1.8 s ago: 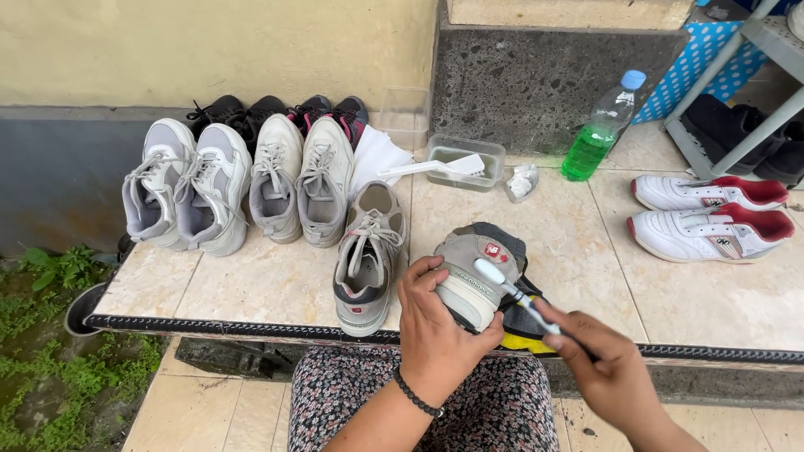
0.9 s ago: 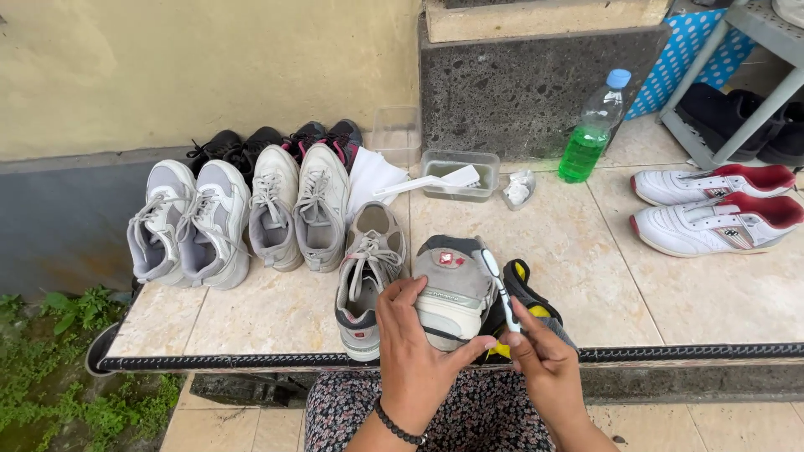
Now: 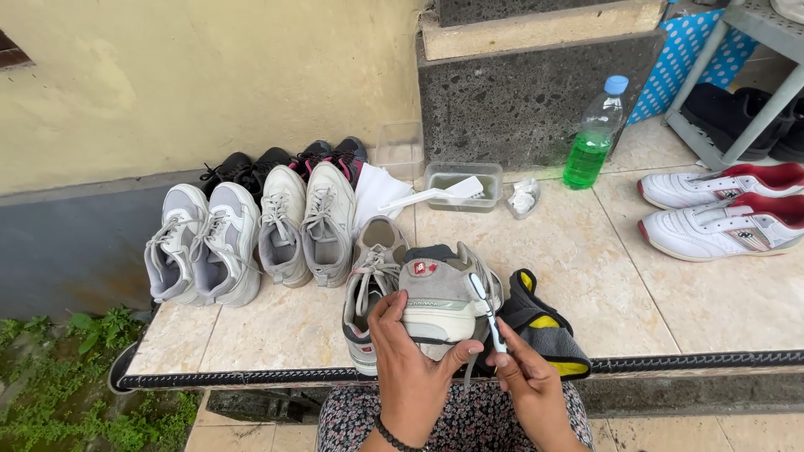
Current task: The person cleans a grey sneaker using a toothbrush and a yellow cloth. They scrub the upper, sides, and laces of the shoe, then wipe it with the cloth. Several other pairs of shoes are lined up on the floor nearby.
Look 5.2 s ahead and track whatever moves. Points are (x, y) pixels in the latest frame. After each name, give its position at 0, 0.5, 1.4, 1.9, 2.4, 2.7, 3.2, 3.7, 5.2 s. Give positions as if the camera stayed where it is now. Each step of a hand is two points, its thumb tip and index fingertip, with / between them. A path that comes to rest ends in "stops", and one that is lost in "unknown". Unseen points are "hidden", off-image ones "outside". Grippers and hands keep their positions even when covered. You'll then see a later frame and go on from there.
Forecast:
grey sneaker: (446, 299) (443, 298) (437, 308) (432, 306) (433, 305) (435, 312) (425, 305) (432, 316) (416, 310)
white toothbrush: (489, 313) (474, 318) (485, 312) (488, 308) (467, 328) (471, 331) (496, 310) (478, 312) (470, 329)
left hand: (477, 344)/(403, 296) (472, 343)/(402, 301) (464, 355)/(398, 321) (452, 351)/(383, 326) (453, 353)/(383, 328) (455, 359)/(369, 303) (438, 346)/(365, 292) (444, 366)/(380, 301) (420, 349)/(352, 301)
right hand: (499, 359)/(502, 322) (485, 365)/(487, 327) (499, 363)/(501, 322) (495, 358)/(501, 320) (479, 379)/(480, 338) (485, 384)/(486, 342) (503, 356)/(507, 321) (492, 365)/(490, 323) (479, 382)/(481, 341)

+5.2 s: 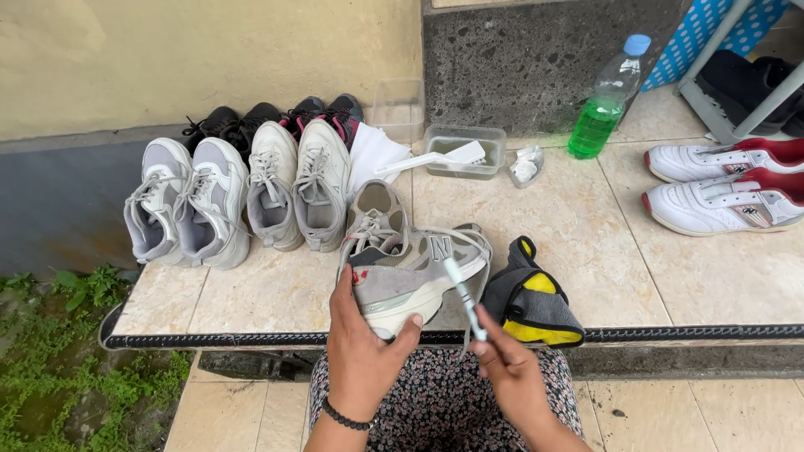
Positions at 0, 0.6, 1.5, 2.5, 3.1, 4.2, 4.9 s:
grey sneaker: (412, 279) (410, 275) (411, 278) (461, 272) stops
white toothbrush: (465, 299) (481, 278) (483, 279) (550, 258) (524, 234) (591, 214) (512, 178)
yellow and grey cloth: (531, 299) (531, 299) (531, 299) (527, 295) (490, 265) (537, 257) (547, 264)
left hand: (416, 319)/(346, 268) (412, 316)/(345, 262) (410, 322)/(341, 267) (478, 341)/(432, 312) (483, 339)/(444, 316) (477, 254)/(474, 250) (472, 244)/(473, 235)
right hand: (473, 351)/(476, 311) (480, 330)/(489, 290) (487, 324)/(493, 287) (530, 292)/(558, 277) (499, 266)/(506, 262) (547, 256)/(563, 228) (506, 232)/(502, 212)

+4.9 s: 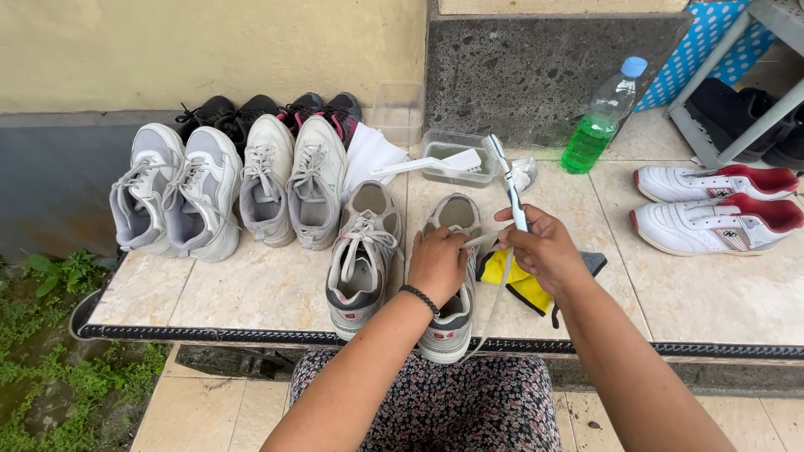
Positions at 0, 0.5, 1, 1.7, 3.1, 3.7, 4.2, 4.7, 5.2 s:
white toothbrush: (510, 186) (515, 230) (596, 159) (473, 268) (496, 275) (496, 276) (471, 291) (501, 275) (478, 289)
left hand: (466, 249)/(467, 240) (439, 245)/(446, 238) (469, 254)/(467, 263) (432, 267)/(422, 253) (446, 276)/(445, 273) (445, 271)/(441, 273) (440, 269)/(439, 270) (439, 274)/(437, 275) (434, 264)/(435, 266)
right hand: (501, 239)/(498, 219) (521, 271)/(519, 262) (573, 209)/(576, 198) (501, 297)/(488, 275) (516, 303)/(506, 282) (509, 309)/(499, 320) (489, 328)/(482, 301) (510, 315)/(501, 329) (501, 322)/(490, 302)

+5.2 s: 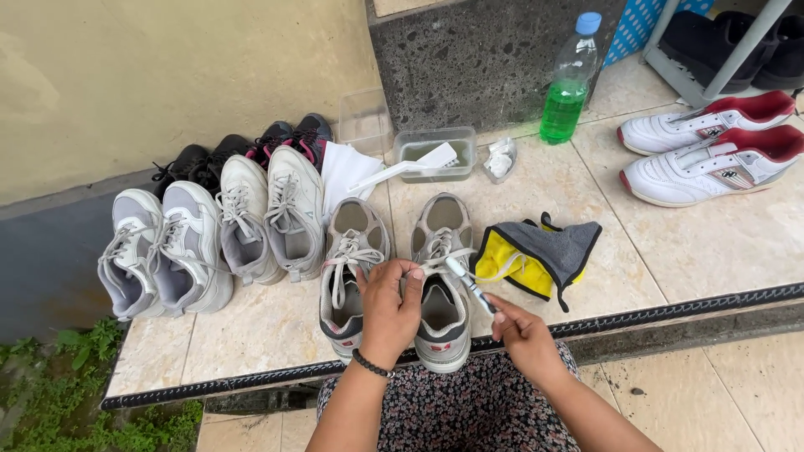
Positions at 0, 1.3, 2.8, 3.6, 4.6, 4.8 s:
white toothbrush: (472, 286) (499, 222) (491, 256) (502, 226) (561, 147) (573, 149)
left hand: (417, 273)/(419, 274) (433, 263)/(435, 272) (422, 276)/(427, 283) (447, 266)/(446, 268) (455, 263)/(456, 245) (467, 254)/(464, 253)
right hand: (501, 315)/(487, 296) (521, 253)/(505, 250) (515, 277)/(509, 270) (498, 264)/(489, 249) (530, 194)/(536, 185) (551, 200)/(554, 191)

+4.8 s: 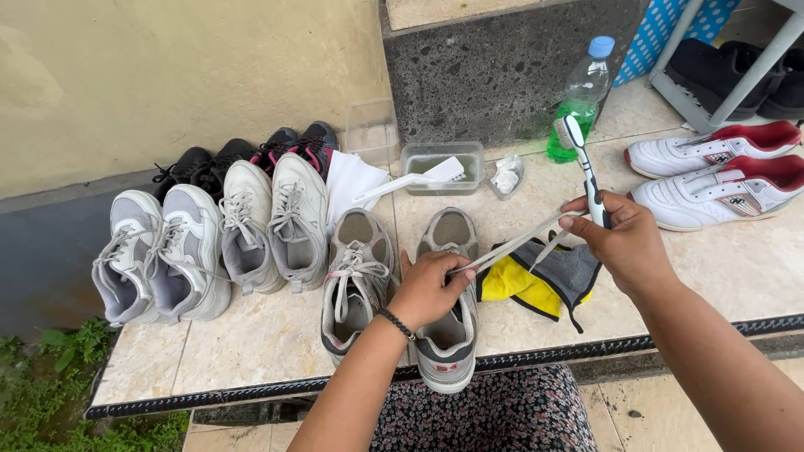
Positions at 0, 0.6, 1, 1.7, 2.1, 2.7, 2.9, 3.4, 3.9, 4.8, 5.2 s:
white toothbrush: (585, 171) (485, 284) (506, 277) (480, 289) (495, 291) (500, 287) (476, 294) (474, 288) (493, 274) (511, 289) (518, 287)
left hand: (473, 272)/(470, 270) (473, 297)/(435, 249) (468, 304)/(430, 258) (469, 303)/(441, 280) (467, 303)/(441, 283) (464, 306)/(440, 283) (461, 305)/(435, 276) (463, 305)/(432, 272) (463, 307)/(431, 274) (465, 308)/(438, 264) (467, 293)/(449, 270)
right hand: (561, 221)/(564, 212) (523, 311)/(506, 283) (533, 303)/(519, 282) (507, 321)/(493, 295) (519, 326)/(509, 296) (520, 315)/(509, 288) (503, 329)/(488, 300) (501, 315)/(487, 287) (518, 299)/(505, 275) (536, 321)/(525, 294) (540, 320)/(530, 294)

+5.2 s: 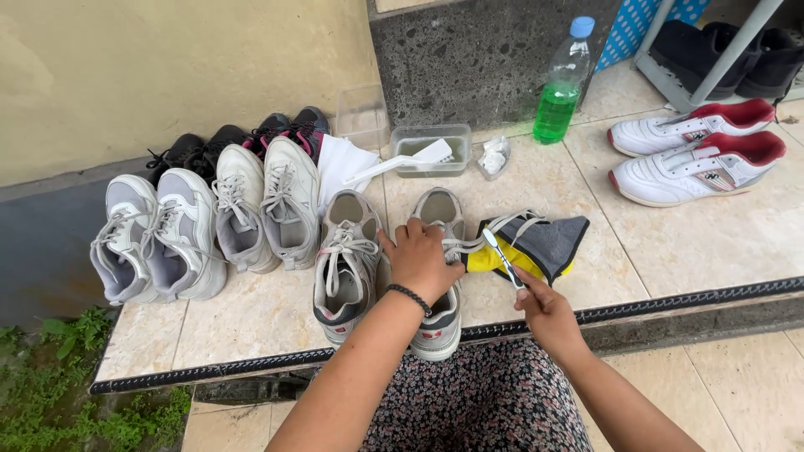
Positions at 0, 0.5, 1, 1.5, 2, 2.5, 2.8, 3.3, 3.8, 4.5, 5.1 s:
white toothbrush: (504, 259) (475, 266) (481, 254) (482, 257) (475, 261) (454, 275) (460, 269) (458, 274) (477, 258) (470, 258) (467, 261)
left hand: (454, 264)/(437, 243) (441, 243)/(442, 248) (437, 246)/(438, 247) (432, 250)/(433, 253) (431, 253)/(432, 254) stops
right hand: (524, 290)/(515, 266) (490, 307)/(487, 274) (498, 286)/(490, 255) (502, 292)/(494, 265) (499, 292)/(489, 268) (473, 311)/(465, 280) (485, 303)/(471, 276) (483, 301)/(471, 279) (501, 291)/(491, 267) (490, 294)/(481, 267) (491, 294)/(480, 270)

